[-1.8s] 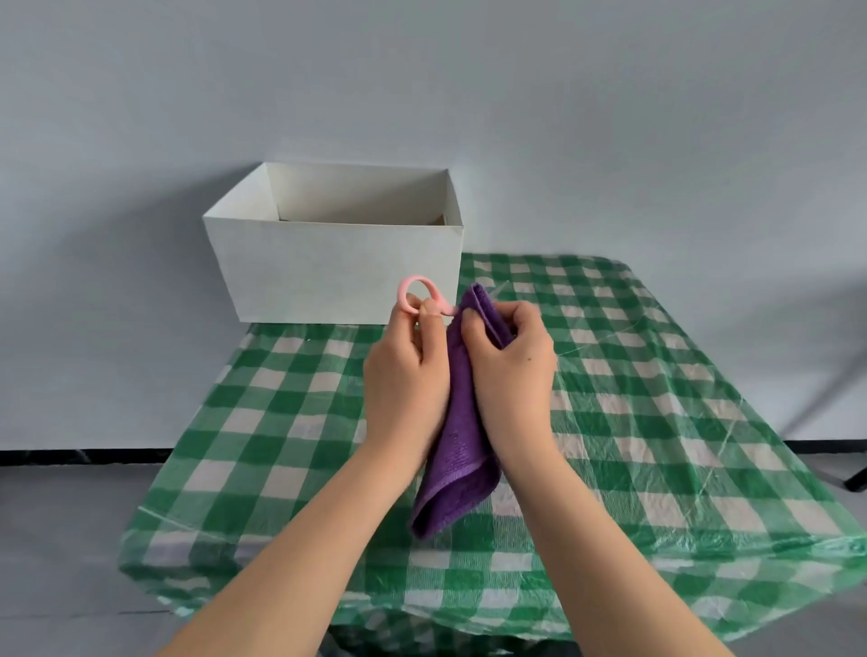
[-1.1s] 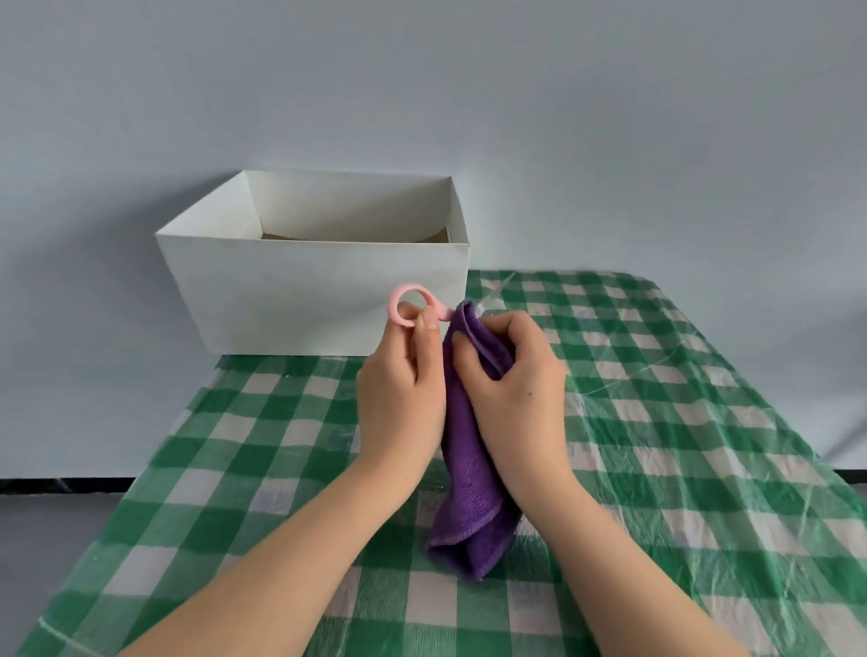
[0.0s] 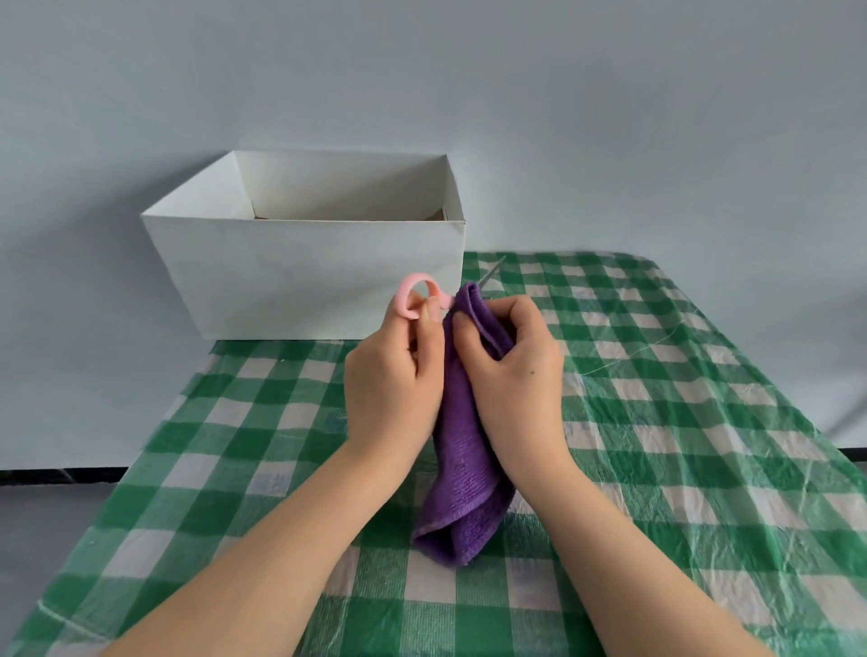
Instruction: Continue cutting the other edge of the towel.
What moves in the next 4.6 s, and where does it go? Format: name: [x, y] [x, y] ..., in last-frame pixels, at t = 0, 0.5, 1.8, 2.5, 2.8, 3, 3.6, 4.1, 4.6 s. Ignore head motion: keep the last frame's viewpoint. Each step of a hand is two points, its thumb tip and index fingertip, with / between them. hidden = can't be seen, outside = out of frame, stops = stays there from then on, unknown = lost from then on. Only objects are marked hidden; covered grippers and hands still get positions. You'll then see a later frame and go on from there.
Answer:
pink-handled scissors: [442, 301] [439, 300] [443, 313] [442, 322] [440, 322] [435, 322] [425, 314] [433, 310] [440, 313]
purple towel: [461, 428] [460, 438] [506, 411] [503, 419] [500, 422] [493, 425] [488, 426] [490, 426] [471, 418]
left hand: [431, 303]/[433, 307] [426, 300]/[431, 302] [384, 284]/[418, 308] [383, 293]/[411, 306] [382, 291]/[401, 309] [420, 300]/[431, 310] [428, 322]/[437, 311] [431, 317]/[422, 278] [437, 320]/[420, 291]
right hand: [462, 312]/[469, 320] [452, 321]/[459, 329] [525, 300]/[525, 308] [515, 307]/[517, 312] [508, 308]/[510, 313] [502, 311]/[505, 317] [495, 310]/[498, 318] [500, 311]/[500, 316] [479, 301]/[484, 309]

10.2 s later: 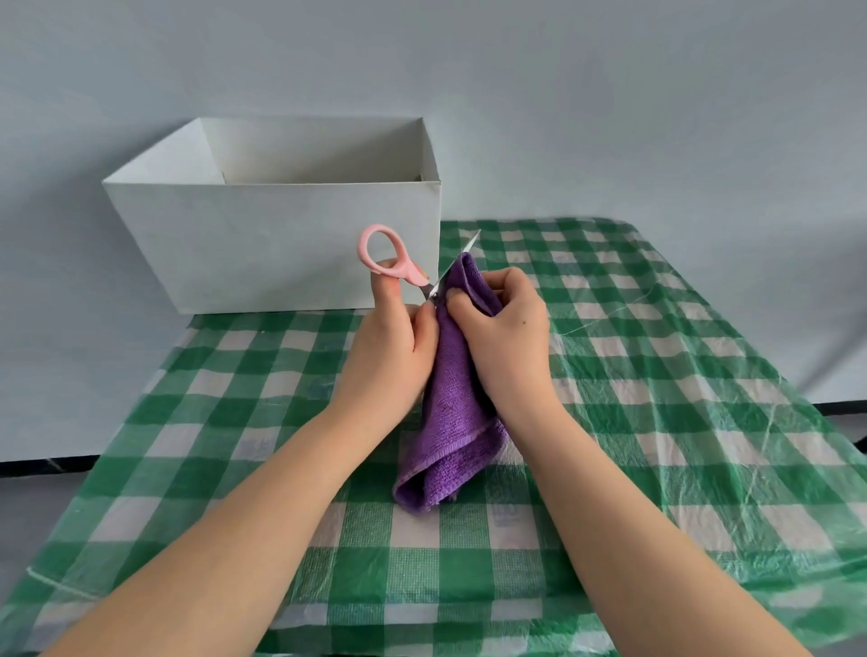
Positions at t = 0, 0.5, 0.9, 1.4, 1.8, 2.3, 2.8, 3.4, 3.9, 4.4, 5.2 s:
pink-handled scissors: [429, 291] [420, 290] [420, 293] [417, 288] [419, 289] [424, 292] [420, 291] [412, 287] [413, 283] [425, 285] [425, 285]
left hand: [430, 299]/[411, 260] [424, 293]/[408, 271] [422, 295]/[409, 270] [415, 292]/[403, 269] [417, 292]/[404, 266] [424, 296]/[407, 262] [424, 294]/[409, 270] [407, 287]/[398, 269] [409, 284]/[401, 270] [426, 293]/[419, 273] [421, 291]/[412, 267]
right hand: [452, 288]/[462, 287] [441, 289]/[456, 288] [447, 289]/[464, 288] [443, 296]/[455, 293] [453, 294]/[465, 291] [448, 294]/[462, 290] [442, 294]/[455, 291] [455, 293]/[471, 288] [442, 291]/[454, 290] [442, 294]/[454, 300] [450, 295]/[461, 304]

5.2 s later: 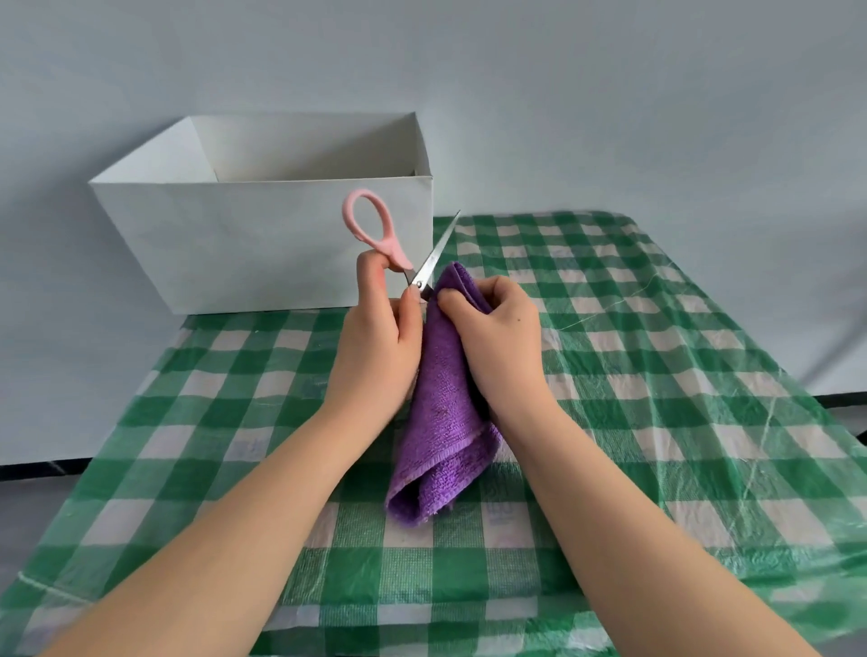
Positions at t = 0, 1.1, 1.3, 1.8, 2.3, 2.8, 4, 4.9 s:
pink-handled scissors: [416, 280] [413, 279] [408, 277] [395, 278] [398, 277] [403, 276] [383, 274] [390, 271]
purple towel: [444, 401] [439, 395] [436, 393] [437, 386] [442, 385] [442, 385] [450, 382] [468, 362]
left hand: [413, 287]/[403, 263] [410, 284]/[402, 260] [411, 282]/[403, 267] [392, 277]/[385, 258] [397, 277]/[390, 255] [404, 279]/[395, 250] [384, 275]/[380, 258] [392, 268]/[389, 258]
right hand: [442, 290]/[453, 300] [443, 289]/[454, 295] [431, 283]/[445, 291] [438, 281]/[451, 285] [441, 280]/[450, 283] [452, 279]/[462, 289] [469, 279]/[477, 282] [503, 260]/[511, 263]

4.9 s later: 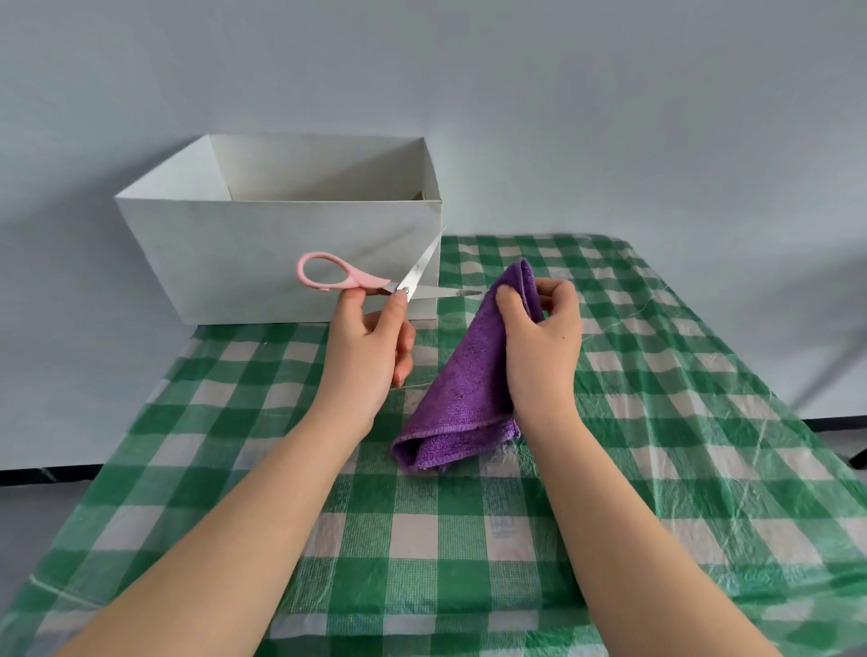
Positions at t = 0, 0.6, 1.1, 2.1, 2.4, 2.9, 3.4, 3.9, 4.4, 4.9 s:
pink-handled scissors: [400, 290] [410, 292] [411, 295] [422, 303] [411, 299] [404, 295] [397, 286] [412, 288] [419, 296] [432, 300]
purple towel: [471, 379] [472, 381] [472, 379] [473, 367] [477, 353] [449, 354] [457, 338] [452, 340] [452, 344] [462, 341]
left hand: [402, 287]/[399, 277] [410, 295]/[409, 289] [411, 298]/[411, 300] [421, 305]/[420, 309] [414, 301]/[412, 299] [406, 295]/[404, 301] [406, 308]/[400, 303] [414, 305]/[410, 287] [424, 305]/[423, 297] [434, 314]/[430, 300]
right hand: [507, 283]/[515, 285] [498, 288]/[507, 293] [499, 290]/[510, 294] [501, 286]/[514, 284] [515, 269]/[525, 269] [456, 316]/[485, 262] [477, 289]/[483, 305] [474, 293]/[482, 304] [445, 299]/[465, 294] [451, 303]/[475, 292]

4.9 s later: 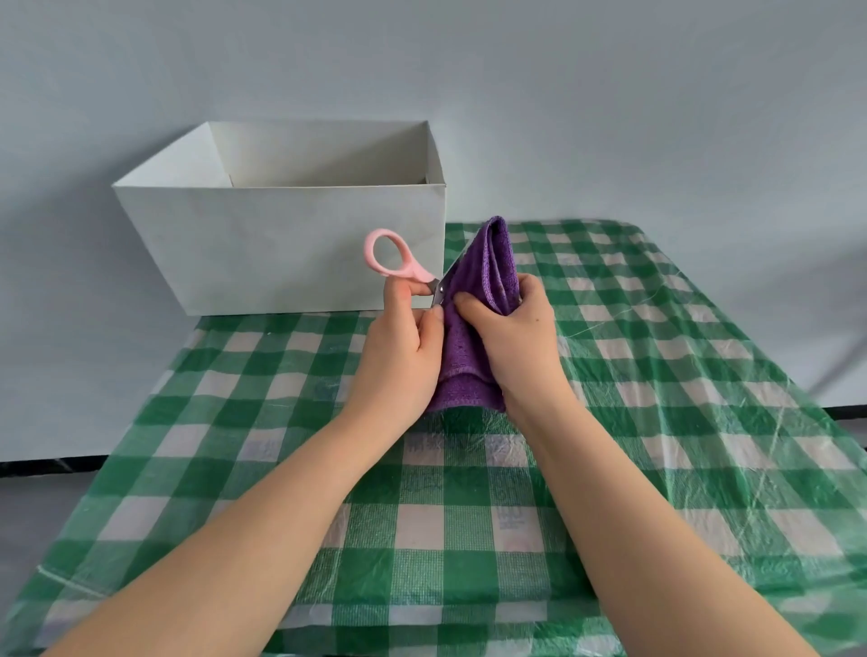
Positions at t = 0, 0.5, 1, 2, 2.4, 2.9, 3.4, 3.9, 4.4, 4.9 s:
pink-handled scissors: [438, 287] [441, 293] [442, 294] [443, 297] [446, 294] [438, 294] [385, 301] [403, 321] [397, 338] [412, 323]
purple towel: [469, 329] [470, 332] [471, 339] [477, 329] [483, 327] [488, 328] [521, 321] [497, 386] [455, 399] [427, 456]
left hand: [440, 302]/[436, 288] [439, 306]/[432, 284] [442, 309]/[438, 291] [445, 309]/[437, 291] [446, 306]/[436, 281] [437, 308]/[435, 291] [391, 321]/[396, 309] [384, 314]/[416, 331] [387, 310]/[422, 337] [390, 309]/[380, 307]
right hand: [457, 291]/[482, 279] [460, 292]/[487, 280] [456, 297]/[483, 286] [472, 287]/[498, 278] [479, 280]/[503, 277] [488, 281]/[514, 275] [534, 242]/[559, 247] [576, 249]/[621, 249] [448, 332]/[481, 238] [407, 349]/[416, 370]

